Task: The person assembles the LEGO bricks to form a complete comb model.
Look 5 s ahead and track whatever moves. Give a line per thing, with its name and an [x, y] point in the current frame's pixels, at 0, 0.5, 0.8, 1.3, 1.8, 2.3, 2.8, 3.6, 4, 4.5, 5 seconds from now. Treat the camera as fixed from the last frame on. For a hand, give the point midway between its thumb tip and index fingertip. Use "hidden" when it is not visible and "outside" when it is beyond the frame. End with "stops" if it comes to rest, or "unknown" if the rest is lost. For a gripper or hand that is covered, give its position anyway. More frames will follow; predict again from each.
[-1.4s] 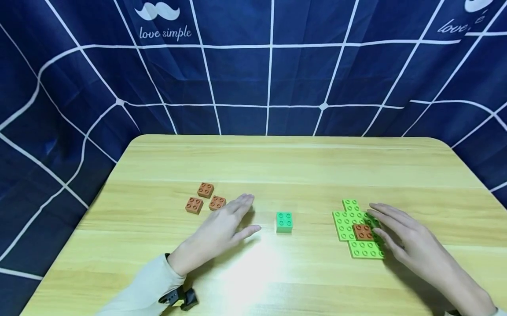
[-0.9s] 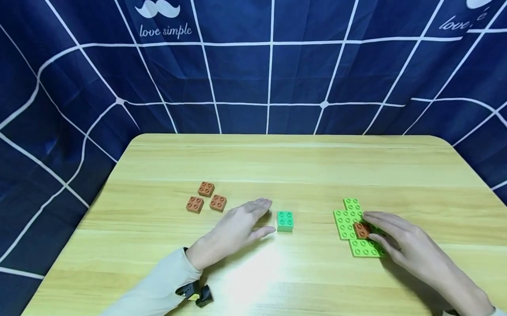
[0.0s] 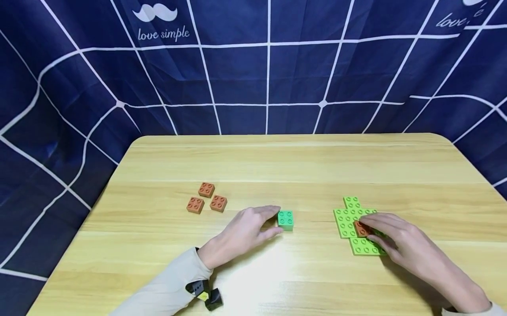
green square brick: [285, 219] [285, 219] [285, 219] [285, 219] [285, 219] [285, 219] [285, 221] [287, 228] [285, 228] [288, 233] [289, 234]
brown square brick: [363, 228] [363, 228] [364, 228] [354, 223] [330, 217] [308, 218] [294, 217] [285, 216] [286, 215] [287, 217] [289, 222]
right hand: [374, 229] [376, 228] [376, 225] [365, 220] [343, 217] [319, 218] [304, 219] [295, 218] [295, 216] [295, 218] [297, 223]

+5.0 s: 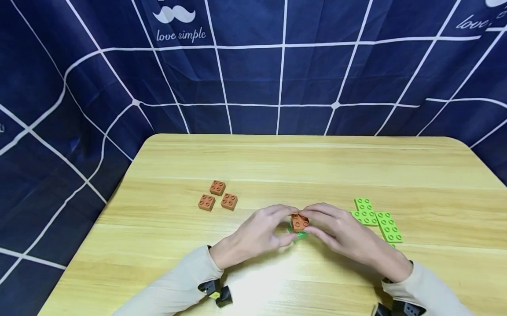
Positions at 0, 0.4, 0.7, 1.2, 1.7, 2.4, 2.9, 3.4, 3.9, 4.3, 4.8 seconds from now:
brown square brick: [300, 222] [301, 222] [300, 219] [298, 220] [296, 220] [298, 215] [298, 211] [303, 212] [298, 217] stops
lime green 2x4 plate: [386, 246] [386, 246] [386, 246] [386, 246] [386, 246] [386, 246] [386, 246] [386, 246] [386, 246] [381, 248] [372, 236]
right hand: [309, 223] [309, 223] [310, 221] [306, 222] [302, 222] [308, 223] [308, 222] [321, 226] [386, 254] [388, 253] [377, 239]

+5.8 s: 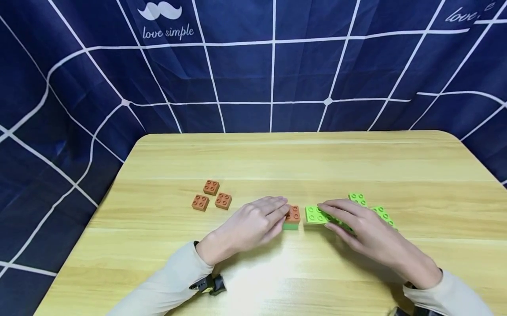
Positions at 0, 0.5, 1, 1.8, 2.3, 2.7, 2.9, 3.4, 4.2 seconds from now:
lime green 2x4 plate: [322, 215] [304, 212] [304, 212] [298, 214] stops
left hand: [295, 217] [297, 217] [298, 224] [299, 227] [300, 227] [297, 220] [272, 203] [217, 199] [208, 205]
right hand: [331, 216] [313, 213] stops

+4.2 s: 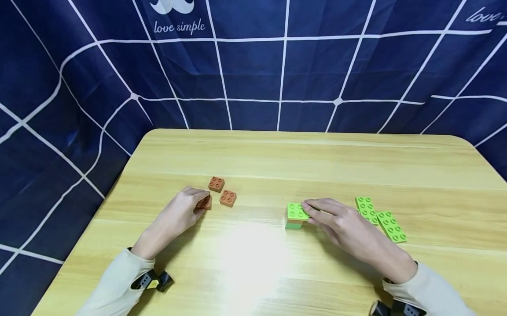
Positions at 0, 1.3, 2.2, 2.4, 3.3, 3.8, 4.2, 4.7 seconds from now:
brown square brick: [204, 202] [258, 197] [289, 210] [294, 210] stops
left hand: [212, 202] [266, 199] [300, 213] [306, 213] [302, 207] stops
right hand: [315, 214] [316, 211] [315, 213] [315, 213] [308, 207] [307, 210] stops

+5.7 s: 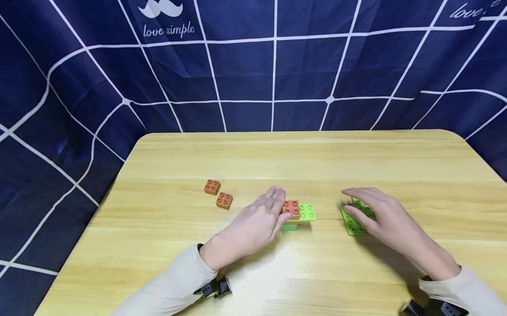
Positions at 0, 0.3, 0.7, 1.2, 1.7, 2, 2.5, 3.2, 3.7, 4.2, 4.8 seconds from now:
lime green 2x4 plate: [390, 221] [390, 221] [388, 222] [392, 220] [395, 222] [387, 217] [373, 209] [345, 205] [336, 206] [330, 211] [320, 215]
right hand: [352, 201] [370, 209] [383, 216] [398, 218] [402, 220] [395, 217] [384, 208] [355, 202] [345, 204] [337, 208] [327, 215]

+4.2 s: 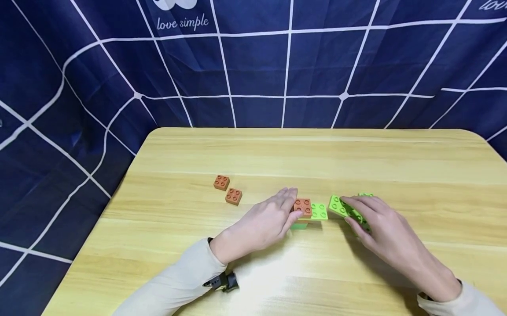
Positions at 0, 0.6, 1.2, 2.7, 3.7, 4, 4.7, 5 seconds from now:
lime green 2x4 plate: [348, 211] [338, 215] [332, 223] [329, 225] [327, 226] [328, 225] [351, 197] [335, 197]
right hand: [351, 207] [341, 215] [338, 222] [332, 224] [333, 227] [336, 226] [354, 194] [337, 193]

